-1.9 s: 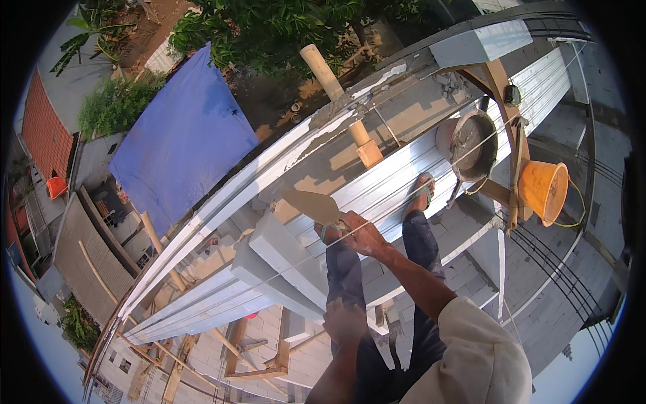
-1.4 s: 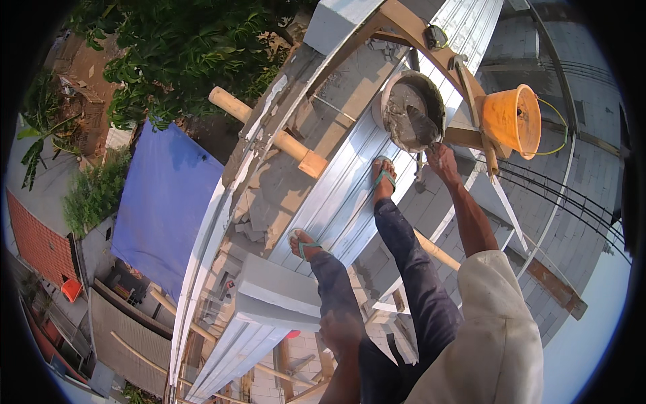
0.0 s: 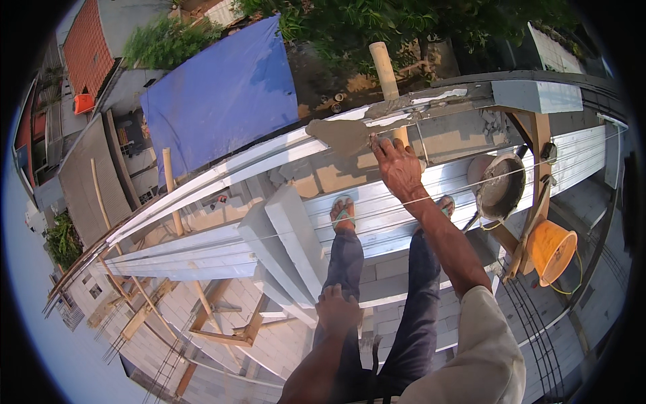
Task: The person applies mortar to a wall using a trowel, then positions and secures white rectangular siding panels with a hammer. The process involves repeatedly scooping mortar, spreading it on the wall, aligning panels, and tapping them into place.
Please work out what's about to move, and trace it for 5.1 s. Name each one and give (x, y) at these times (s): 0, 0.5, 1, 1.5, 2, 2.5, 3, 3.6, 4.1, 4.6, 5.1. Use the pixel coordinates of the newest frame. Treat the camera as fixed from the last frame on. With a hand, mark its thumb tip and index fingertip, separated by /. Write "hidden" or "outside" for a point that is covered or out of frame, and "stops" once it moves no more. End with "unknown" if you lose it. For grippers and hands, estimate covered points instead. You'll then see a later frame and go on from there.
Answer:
pointed masonry trowel: (349, 137) (382, 137) (381, 152) (366, 201) (499, 198) (487, 197) (446, 166) (394, 124) (484, 186) (488, 188) (488, 195)
right hand: (386, 158)/(379, 137) (391, 170)/(390, 151) (376, 183)/(373, 186) (378, 223)/(382, 226) (490, 214)/(495, 217) (484, 211)/(484, 209) (458, 195)/(461, 187) (428, 144)/(423, 133) (476, 210)/(478, 212) (484, 203)/(488, 204) (483, 214)/(484, 216)

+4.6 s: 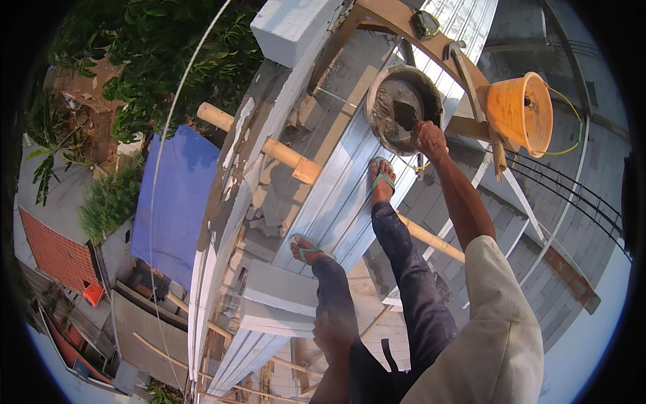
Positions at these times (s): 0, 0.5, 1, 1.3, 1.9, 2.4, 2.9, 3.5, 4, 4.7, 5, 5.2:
pointed masonry trowel: (407, 117) (406, 130) (310, 107) (299, 76) (311, 53) (408, 130) (399, 135) stops
white rectangular block: (282, 287) (282, 287) (282, 287) (282, 287) (282, 287) (282, 287) (282, 287) (294, 284) (290, 291) (235, 208) (240, 158) (235, 151)
left hand: (342, 319)/(325, 314) (344, 316)/(327, 312) (342, 316)/(326, 311) (342, 316)/(327, 311) (341, 316)/(325, 311) (347, 311)/(331, 308) (324, 301)/(309, 311) (322, 290)/(309, 301) (319, 310)/(301, 316) (243, 283)/(204, 263) (224, 247)/(192, 217) (221, 235)/(190, 208)
right hand: (414, 133)/(420, 130) (415, 153)/(420, 151) (337, 126)/(350, 128) (326, 81)/(338, 92) (345, 52)/(357, 70) (426, 141)/(432, 148) (426, 263)/(425, 239) (417, 280)/(406, 255) (408, 284)/(405, 259) (405, 285)/(406, 263) stops

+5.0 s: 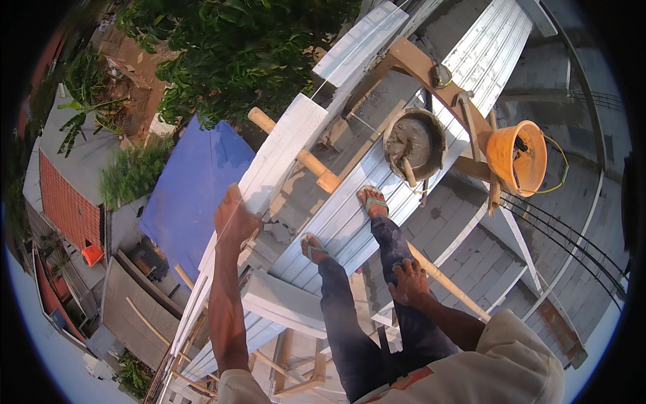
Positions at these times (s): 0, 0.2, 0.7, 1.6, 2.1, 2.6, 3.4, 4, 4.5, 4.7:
white rectangular block: (281, 157) (278, 151) (280, 148) (269, 155) (264, 147) (266, 166) (265, 176) (252, 184) (264, 167) (265, 172)
claw hammer with wooden handle: (469, 121) (469, 121) (469, 121) (469, 121) (469, 121) (471, 120) (161, 209) (206, 253) (219, 250) (217, 253)
left hand: (256, 216)/(237, 189) (257, 206)/(238, 182) (260, 197)/(240, 175) (256, 197)/(234, 169) (251, 211)/(222, 172) (226, 263)/(200, 241) (258, 202)/(232, 189) (237, 190)/(228, 183) (245, 180)/(234, 174) (239, 195)/(225, 189)
right hand: (391, 287)/(396, 269) (392, 287)/(397, 269) (392, 287)/(397, 269) (418, 236)/(422, 225) (469, 139)/(476, 132) (472, 137)/(472, 143) (186, 256)/(167, 219) (201, 250)/(200, 253) (211, 246)/(215, 245) (209, 249)/(212, 248)

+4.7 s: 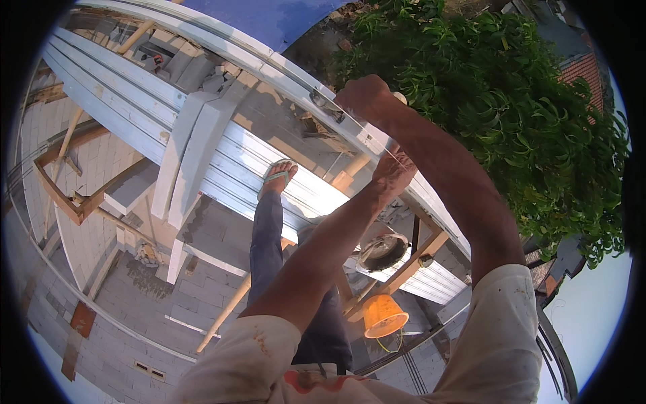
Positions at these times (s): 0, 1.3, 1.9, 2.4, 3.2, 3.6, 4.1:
claw hammer with wooden handle: (333, 103) (450, 244) (443, 243) (438, 242) (409, 264) (334, 328) hidden
left hand: (396, 145)/(405, 132) (409, 185)/(433, 177) (407, 180)/(429, 175) (407, 180)/(430, 176) (403, 187)/(431, 174) (319, 259)/(333, 224) (295, 277)/(276, 259)
right hand: (354, 105)/(349, 103) (446, 254)/(438, 254) (439, 253)/(435, 256) (434, 251)/(430, 255) (404, 270)/(396, 269) (323, 330)/(321, 332) (309, 355)/(310, 354)

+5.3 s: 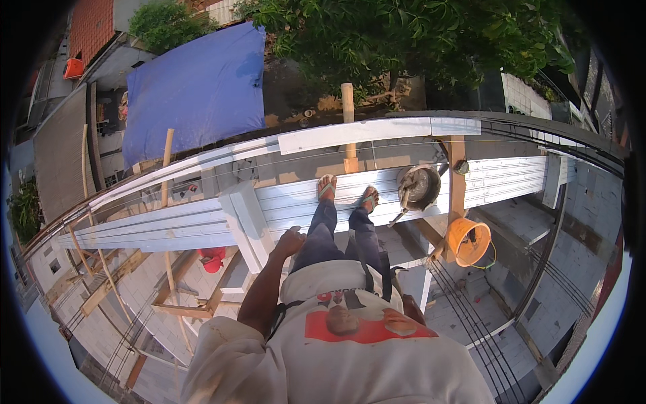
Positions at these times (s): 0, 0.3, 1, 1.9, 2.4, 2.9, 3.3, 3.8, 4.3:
white rectangular block: (353, 132) (353, 132) (353, 132) (363, 132) (362, 134) (364, 135) (360, 136) (366, 125) (366, 125)
claw hammer with wooden handle: (398, 283) (398, 288) (449, 254) (429, 99) (423, 103) (426, 104) (481, 111) (430, 253) (391, 289)
left hand: (304, 237)/(301, 232) (302, 235)/(297, 228) (317, 208)/(310, 192) (372, 141)/(381, 124) (371, 141)/(380, 124) (370, 143)/(382, 123) (364, 142)/(373, 120) (339, 225)/(328, 212) (341, 227)/(322, 213)
right hand: (392, 302)/(394, 303) (388, 306)/(390, 306) (440, 261)/(436, 262) (434, 110)/(428, 102) (427, 112)/(423, 109) (428, 111)/(425, 105) (472, 143)/(480, 125) (411, 262)/(413, 270) (377, 292)/(374, 292)

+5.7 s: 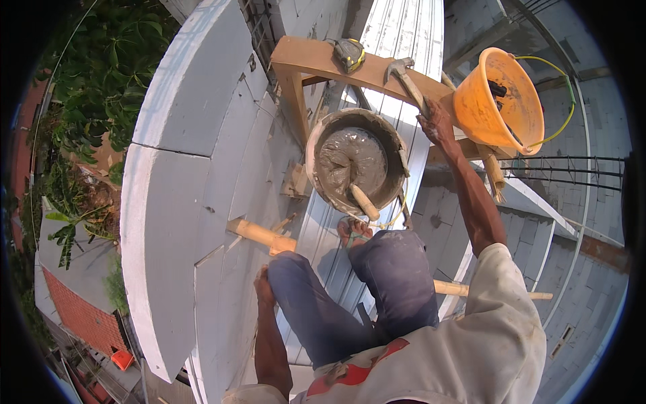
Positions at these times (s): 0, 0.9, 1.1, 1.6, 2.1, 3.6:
pointed masonry trowel: (354, 187) (385, 164) (379, 175) (258, 10) (222, 48) (378, 155)
claw hammer with wooden handle: (411, 88) (415, 105) stops
left hand: (265, 267)/(274, 267) (286, 277)/(285, 273) (284, 278)/(282, 275) stops
right hand: (419, 117)/(425, 95) (413, 186)/(420, 171) (399, 196)/(406, 193) (281, 62)/(289, 43) (260, 85)/(257, 60) (399, 162)/(407, 160)

